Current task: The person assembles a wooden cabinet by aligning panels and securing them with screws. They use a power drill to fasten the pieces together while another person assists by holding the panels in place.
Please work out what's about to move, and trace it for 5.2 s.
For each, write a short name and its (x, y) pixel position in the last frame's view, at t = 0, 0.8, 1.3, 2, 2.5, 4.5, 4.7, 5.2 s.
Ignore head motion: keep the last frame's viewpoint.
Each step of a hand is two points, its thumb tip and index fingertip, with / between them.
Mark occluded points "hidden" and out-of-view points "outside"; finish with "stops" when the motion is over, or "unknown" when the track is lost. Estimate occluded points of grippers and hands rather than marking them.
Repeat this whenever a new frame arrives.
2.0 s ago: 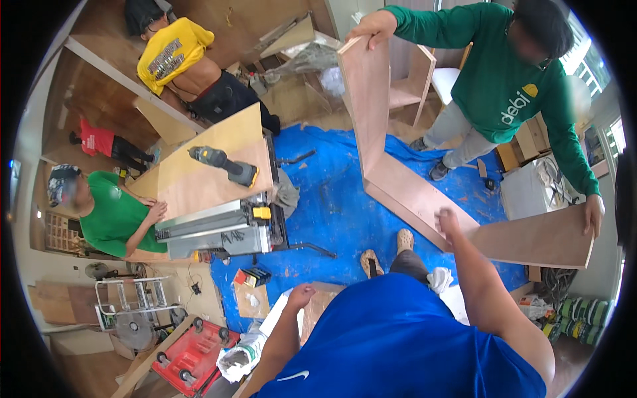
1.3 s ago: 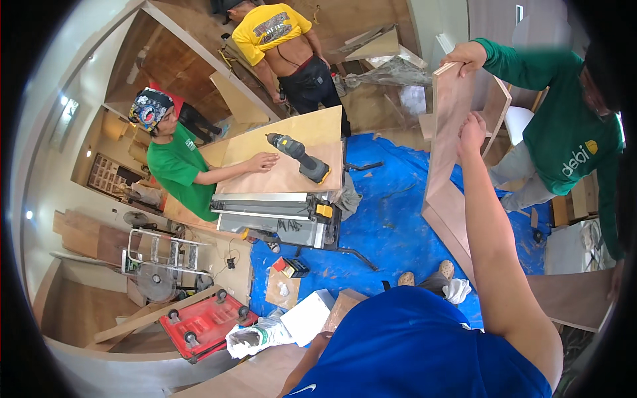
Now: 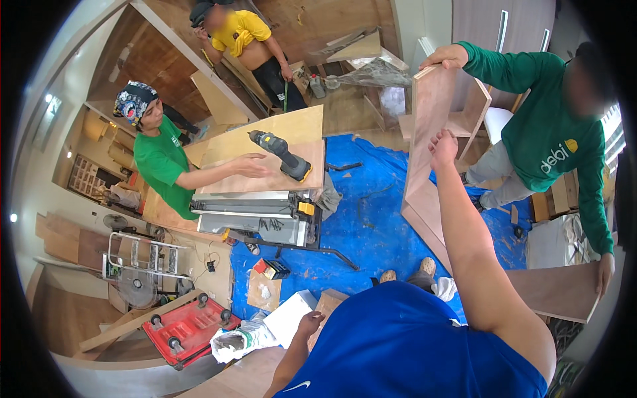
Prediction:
left hand: (324, 317)/(320, 315) (326, 308)/(322, 308) (323, 308)/(319, 307) (328, 301)/(324, 297) (344, 45)/(371, 56) (401, 93)/(405, 97) (384, 91)/(388, 94) (385, 183)/(382, 190)
right hand: (443, 129)/(445, 129) (468, 172)/(464, 174) (436, 114)/(442, 112) (438, 220)/(444, 217) (490, 259)/(487, 264) (475, 318)/(479, 316) (477, 267)/(478, 265) (484, 251)/(484, 250)

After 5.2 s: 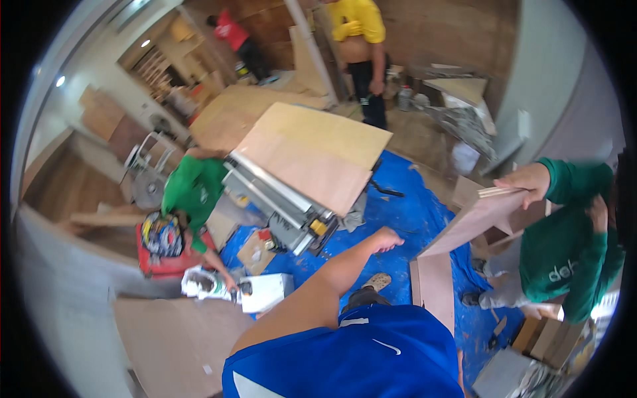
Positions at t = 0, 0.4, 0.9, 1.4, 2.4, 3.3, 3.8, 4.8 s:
U-shaped plywood cabinet frame: (435, 289) (435, 289) (435, 289) (435, 289) (442, 325) outside outside (460, 345)
left hand: (402, 243)/(395, 247) (339, 302)/(331, 302) (380, 279)/(376, 277) (430, 233)/(427, 210) (443, 265)/(444, 254) outside (434, 326)/(429, 332) (440, 325)/(442, 316)
right hand: (448, 347)/(449, 345) (458, 349)/(457, 350) (452, 351)/(453, 350) (426, 385)/(428, 384) outside outside outside outside

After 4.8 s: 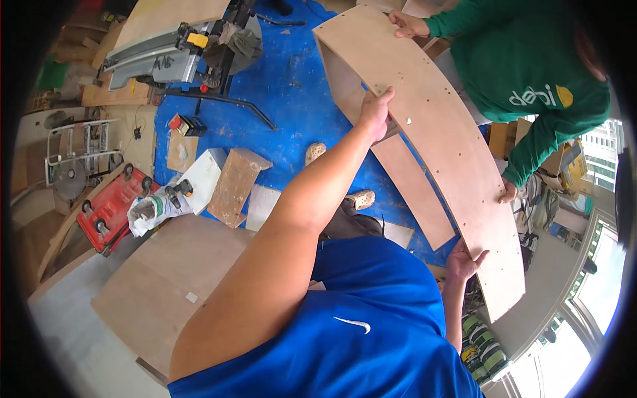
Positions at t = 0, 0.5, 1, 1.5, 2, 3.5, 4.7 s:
U-shaped plywood cabinet frame: (433, 134) (423, 143) (413, 131) (416, 131) (411, 138) (416, 158) (416, 158)
small plywood divider panel: (386, 133) (357, 133) (363, 144) (366, 148) (364, 150) hidden hidden
left hand: (393, 89)/(392, 83) (386, 140)/(389, 135) (377, 177)/(382, 154) (376, 180)/(378, 157) (370, 180)/(376, 161) outside (266, 70)/(279, 64)
right hand: (488, 250)/(481, 234) (446, 254)/(433, 258) (419, 257)/(419, 257) (423, 247)/(422, 247) (413, 232)/(416, 230) (433, 183)/(443, 171) (326, 121)/(339, 119)

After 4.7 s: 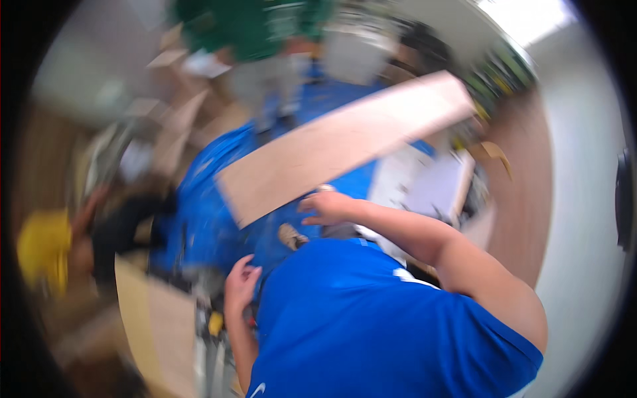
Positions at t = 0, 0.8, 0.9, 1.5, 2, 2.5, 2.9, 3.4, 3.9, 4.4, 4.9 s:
U-shaped plywood cabinet frame: (343, 139) (343, 139) (343, 139) (305, 158) (302, 152) (304, 154) (303, 152) (303, 151) (289, 149) (299, 150) (295, 147)
small plywood divider panel: hidden (305, 197) (301, 200) (324, 182) stops
left hand: (258, 271)/(251, 258) (296, 218)/(283, 205) (298, 228)/(283, 218) (338, 287)/(335, 292) (325, 287)/(325, 291) (325, 296)/(323, 299) (319, 292)/(319, 294) (332, 290)/(329, 294) (338, 283)/(341, 284) (358, 293)/(358, 295) (382, 323)/(384, 326)
right hand: (310, 223)/(307, 211) (418, 219)/(417, 220) (420, 189)/(419, 189) (347, 147)/(343, 145) (352, 149)/(350, 147) (351, 151)/(352, 149) (350, 150)/(352, 148) (351, 150)/(352, 146) (351, 147)/(353, 143) (346, 152)/(350, 148) (340, 151)/(340, 141)

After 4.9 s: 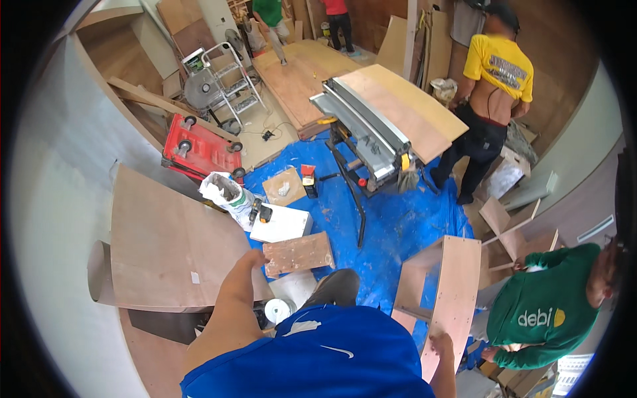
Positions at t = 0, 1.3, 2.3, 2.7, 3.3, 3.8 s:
black and yellow cordless drill: (259, 212) (267, 214) (438, 304) (461, 319) (447, 316) (456, 342)
left hand: (272, 264)/(265, 264) (268, 219)/(261, 216) (418, 303)/(442, 285) (440, 280)/(458, 261) (390, 250)/(395, 240) (427, 287)/(432, 279)
right hand: (431, 339)/(436, 343) (347, 323)/(360, 325) (424, 308)/(438, 295) (447, 329)/(461, 319) (433, 319)/(446, 316) (450, 340)/(455, 341)

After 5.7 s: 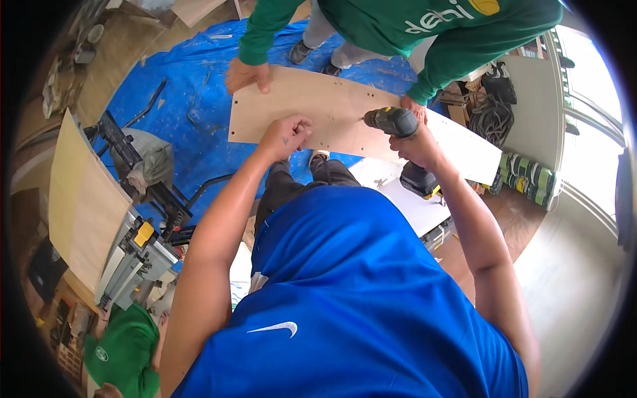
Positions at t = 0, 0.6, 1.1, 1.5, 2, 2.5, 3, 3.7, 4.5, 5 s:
black and yellow cordless drill: (402, 134) (401, 135) (402, 131) (406, 130) (401, 120) (402, 120) (403, 125) (405, 126) (400, 127) (410, 119)
left hand: (309, 132)/(309, 126) (311, 135)/(311, 127) (310, 133)/(311, 127) (312, 129)/(313, 121) (298, 180)/(296, 176) (289, 195)/(283, 190) (327, 152)/(321, 138) (354, 120)/(356, 111) (357, 114)/(359, 110) (360, 102)/(357, 101)
right hand: (393, 144)/(392, 133) (390, 147)/(392, 138) (392, 145)/(394, 136) (397, 143)/(397, 133) (392, 134)/(393, 127) (392, 133)/(395, 128) (393, 138)/(394, 129) (399, 142)/(396, 130) (400, 143)/(399, 128) (412, 139)/(405, 128)

